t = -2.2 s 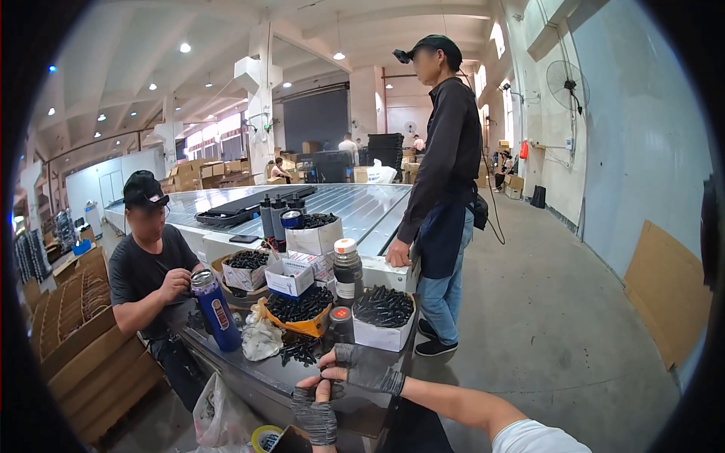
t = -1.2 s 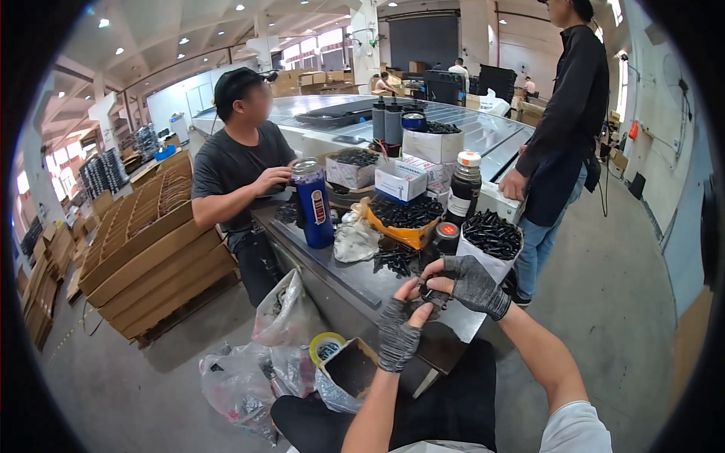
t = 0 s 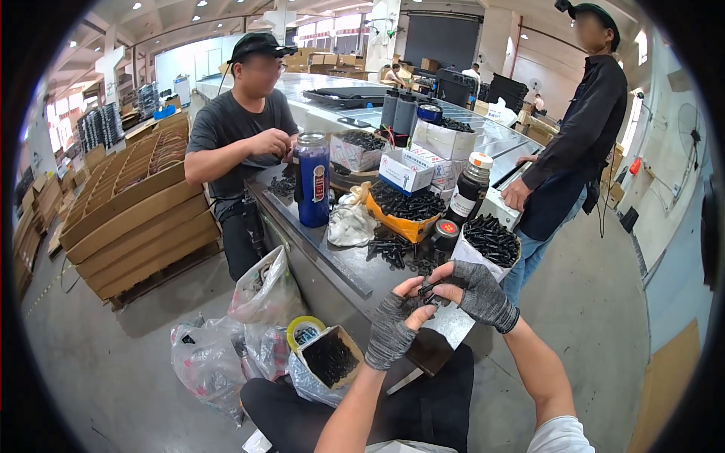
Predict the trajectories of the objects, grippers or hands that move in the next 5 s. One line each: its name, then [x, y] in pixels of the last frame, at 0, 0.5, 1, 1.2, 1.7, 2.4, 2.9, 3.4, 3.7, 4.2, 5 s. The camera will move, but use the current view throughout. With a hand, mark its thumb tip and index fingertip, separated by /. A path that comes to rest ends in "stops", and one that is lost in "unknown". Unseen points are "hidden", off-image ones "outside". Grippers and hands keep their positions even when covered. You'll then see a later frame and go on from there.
left hand: [430, 307]/[421, 280] [437, 317]/[424, 283] [437, 316]/[424, 288] [435, 315]/[421, 288] [435, 314]/[422, 288] [433, 312]/[425, 293] [426, 306]/[422, 293] [420, 303]/[416, 293] [418, 303]/[414, 293] [415, 301]/[410, 291] [411, 298]/[407, 289]
right hand: [438, 291]/[432, 281] [450, 300]/[444, 289] [448, 301]/[446, 291] [447, 305]/[444, 293] [444, 303]/[440, 293] [446, 298]/[441, 289] [439, 302]/[433, 287] [426, 314]/[426, 294] [426, 313]/[427, 295] [426, 313]/[428, 297] [446, 302]/[446, 287]

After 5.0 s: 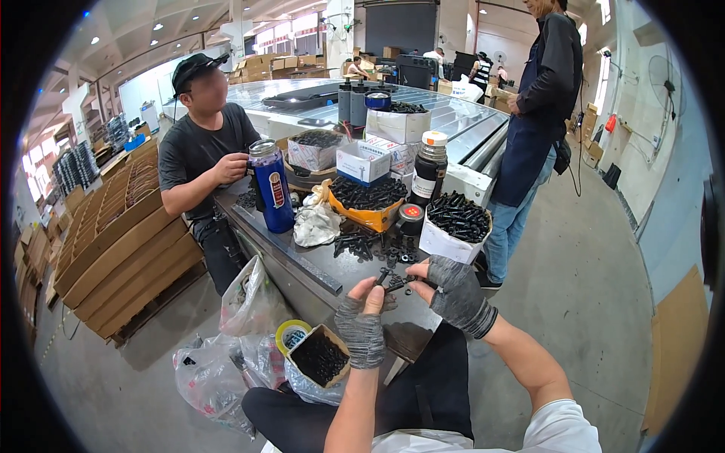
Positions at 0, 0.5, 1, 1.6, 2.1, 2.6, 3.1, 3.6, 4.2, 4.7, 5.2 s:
black bolts with washers: [391, 281] [385, 280] [378, 280] [377, 280] [376, 291] [387, 391] hidden hidden hidden hidden hidden
left hand: [379, 288]/[375, 279] [379, 288]/[372, 280] [373, 286]/[368, 280] [372, 289]/[367, 281] [382, 299]/[374, 287] [390, 398]/[385, 387] [317, 392]/[307, 384] [311, 388]/[304, 382] stops
right hand: [414, 287]/[411, 272] [408, 288]/[402, 276] [399, 288]/[397, 276] [389, 284]/[386, 268] [390, 292]/[388, 283] [392, 393]/[389, 385] [341, 364]/[338, 359] [324, 341]/[321, 338] [325, 340]/[320, 336] [328, 338]/[322, 333] [332, 349]/[321, 336]

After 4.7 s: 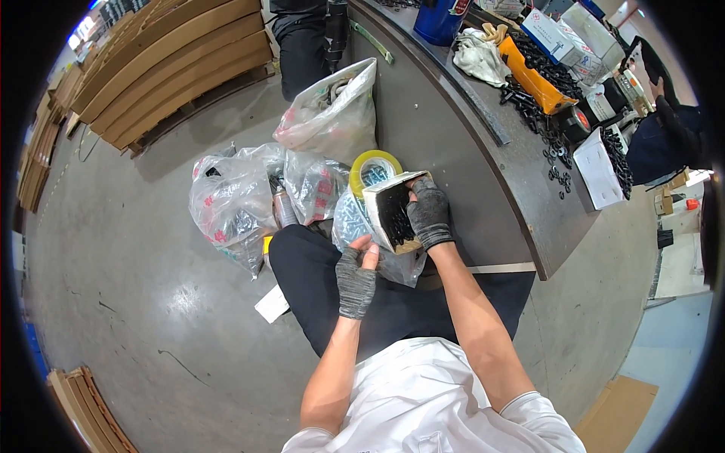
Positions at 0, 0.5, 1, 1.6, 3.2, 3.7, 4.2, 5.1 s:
small cardboard box of black bolts: [399, 213] [396, 213] [391, 208] [424, 211] stops
black bolts: hidden hidden hidden hidden [537, 123] [561, 159] stops
left hand: [375, 247]/[371, 238] [374, 248]/[371, 238] [361, 245]/[355, 235] [523, 142]/[532, 133] [531, 120]/[531, 111] [554, 159]/[547, 149] stops
right hand: [414, 192]/[409, 183] [411, 207]/[405, 185] [396, 212]/[394, 188] [569, 208]/[572, 194] [544, 162]/[543, 150] [580, 166]/[567, 155] [571, 169]/[570, 157] [577, 169]/[577, 153]

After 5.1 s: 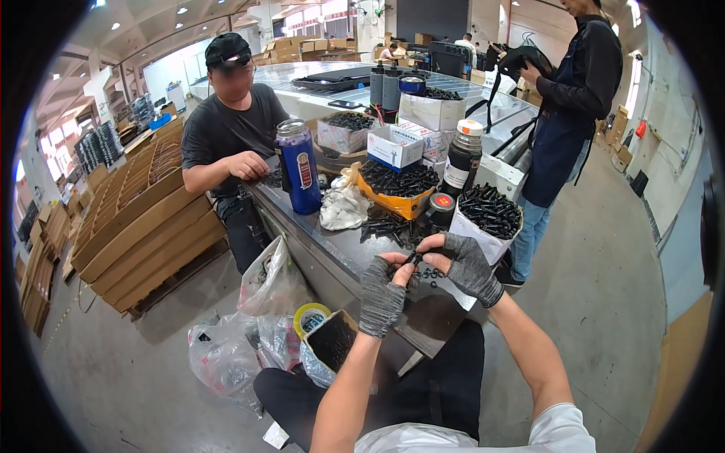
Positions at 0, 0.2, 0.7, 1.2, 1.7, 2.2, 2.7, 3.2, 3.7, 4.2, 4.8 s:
black bolts: [412, 259] [412, 261] [400, 253] [401, 256] [397, 252] [396, 252] [391, 250] [385, 251] [385, 249] [395, 253] [407, 258]
left hand: [410, 265]/[406, 259] [410, 265]/[406, 259] [401, 262]/[398, 256] [401, 263]/[397, 249] [389, 258]/[390, 248] [389, 257]/[390, 249] [385, 256]/[386, 248] [381, 257]/[381, 249] [380, 256]/[380, 247] [391, 271]/[389, 259] [401, 264]/[403, 253]
right hand: [428, 259]/[423, 247] [427, 261]/[420, 250] [416, 258]/[409, 241] [411, 255]/[406, 245] [427, 257]/[421, 247] [420, 259]/[420, 253] [424, 276]/[421, 265] [419, 282]/[419, 275] [411, 304]/[409, 295] [408, 318]/[409, 312] [420, 241]/[422, 239]

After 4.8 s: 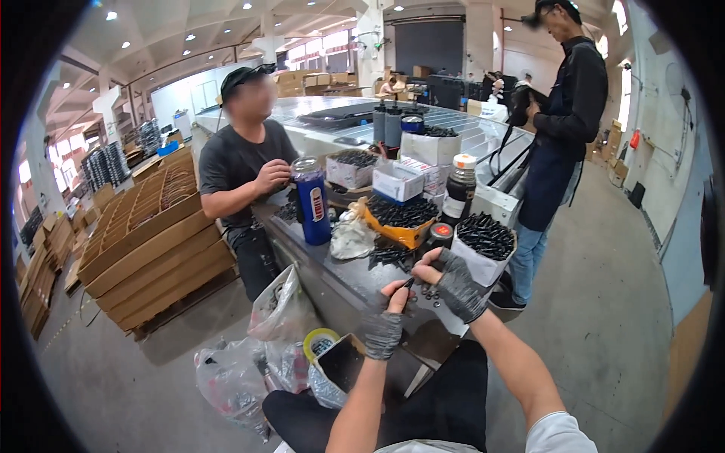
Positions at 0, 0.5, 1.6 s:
black bolts: [408, 284] [392, 287] [390, 286]
left hand: [402, 290]/[404, 281] [387, 295]/[391, 290] [384, 292]/[385, 284]
right hand: [419, 268]/[420, 267] [402, 290]/[404, 283] [400, 282]/[398, 279]

